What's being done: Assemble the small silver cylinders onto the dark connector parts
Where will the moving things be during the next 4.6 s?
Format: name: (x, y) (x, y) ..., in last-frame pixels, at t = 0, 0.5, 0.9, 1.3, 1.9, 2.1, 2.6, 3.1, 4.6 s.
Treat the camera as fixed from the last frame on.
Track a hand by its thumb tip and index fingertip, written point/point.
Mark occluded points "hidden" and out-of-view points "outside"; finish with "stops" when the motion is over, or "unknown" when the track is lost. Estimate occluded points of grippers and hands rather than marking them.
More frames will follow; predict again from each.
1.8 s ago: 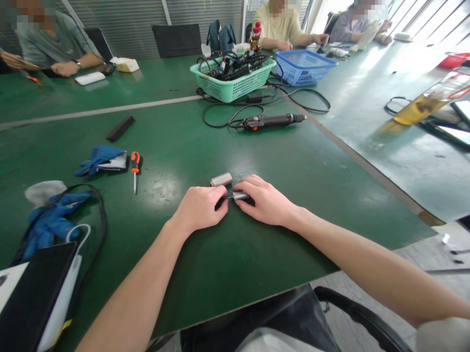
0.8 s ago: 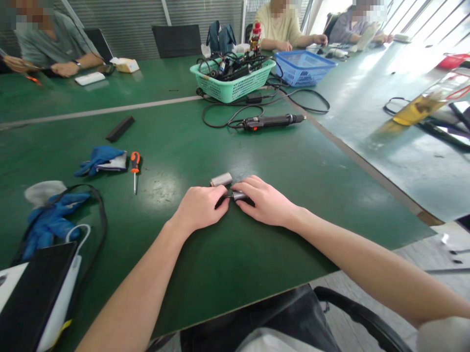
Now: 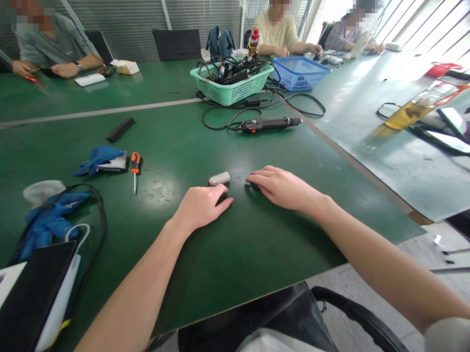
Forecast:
silver cylinder with dark end: (250, 182) (331, 158) (338, 159) stops
light silver cylinder: (220, 179) (216, 174) (218, 176) (221, 181) (227, 187) stops
left hand: (230, 200)/(225, 195) (214, 185)/(216, 169) (213, 187)/(218, 177) (210, 190)/(220, 183) (215, 191)/(216, 191) (217, 192)/(217, 192) stops
right hand: (262, 186)/(245, 183) (338, 161)/(324, 156) (335, 161)/(329, 146) (235, 192)/(222, 169) (227, 193)/(218, 184) stops

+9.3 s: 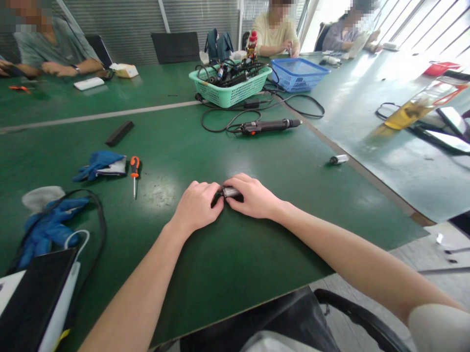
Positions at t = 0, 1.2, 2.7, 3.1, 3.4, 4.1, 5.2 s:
light silver cylinder: (231, 192) (230, 192) (230, 192) (230, 192) (230, 192) (230, 191) (295, 148)
right hand: (230, 199)/(222, 189) (228, 199)/(221, 190) (228, 199)/(221, 191) (228, 199)/(221, 190) (229, 199)/(222, 190) (228, 199)/(220, 189) (297, 150)/(290, 145)

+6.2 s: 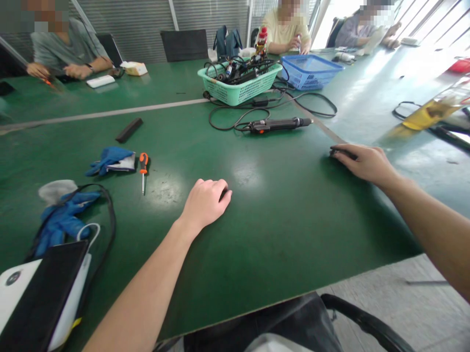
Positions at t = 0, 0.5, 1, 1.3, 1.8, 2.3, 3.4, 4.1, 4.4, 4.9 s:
silver cylinder with dark end: (338, 154) (313, 159) (221, 192) (223, 188) (251, 193) (253, 196) (244, 200) (248, 197) stops
light silver cylinder: hidden hidden (226, 193) (231, 192) (231, 191) (231, 183) stops
left hand: (229, 192)/(225, 195) (228, 193)/(224, 195) (215, 182)/(218, 185) (220, 187)/(219, 190) (226, 191)/(227, 188) (229, 187)/(224, 185) (227, 186)/(224, 176) (236, 202)/(233, 200) stops
right hand: (337, 157)/(334, 148) (311, 162)/(308, 157) (221, 193)/(217, 189) (227, 193)/(217, 180) (246, 202)/(237, 190) (255, 203)/(245, 196) (242, 208)/(233, 199) (245, 203)/(237, 195) stops

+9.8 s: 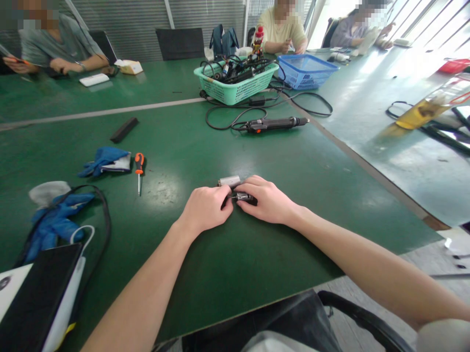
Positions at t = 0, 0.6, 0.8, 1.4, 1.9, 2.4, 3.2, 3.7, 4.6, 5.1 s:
silver cylinder with dark end: (244, 197) (245, 197) (245, 196) (244, 196) (245, 196) (238, 199) (324, 163) (330, 164) (332, 159) (332, 159)
light silver cylinder: (229, 182) (229, 182) (229, 182) (229, 182) (229, 182) (229, 182) (229, 182) (229, 182) (229, 182) (208, 141)
right hand: (241, 203)/(235, 196) (242, 202)/(235, 195) (242, 202)/(235, 195) (242, 202)/(235, 194) (243, 202)/(236, 195) (240, 204)/(231, 198) (330, 166)/(317, 161) (325, 166)/(318, 155) (235, 187)/(226, 185) (214, 159)/(208, 143)

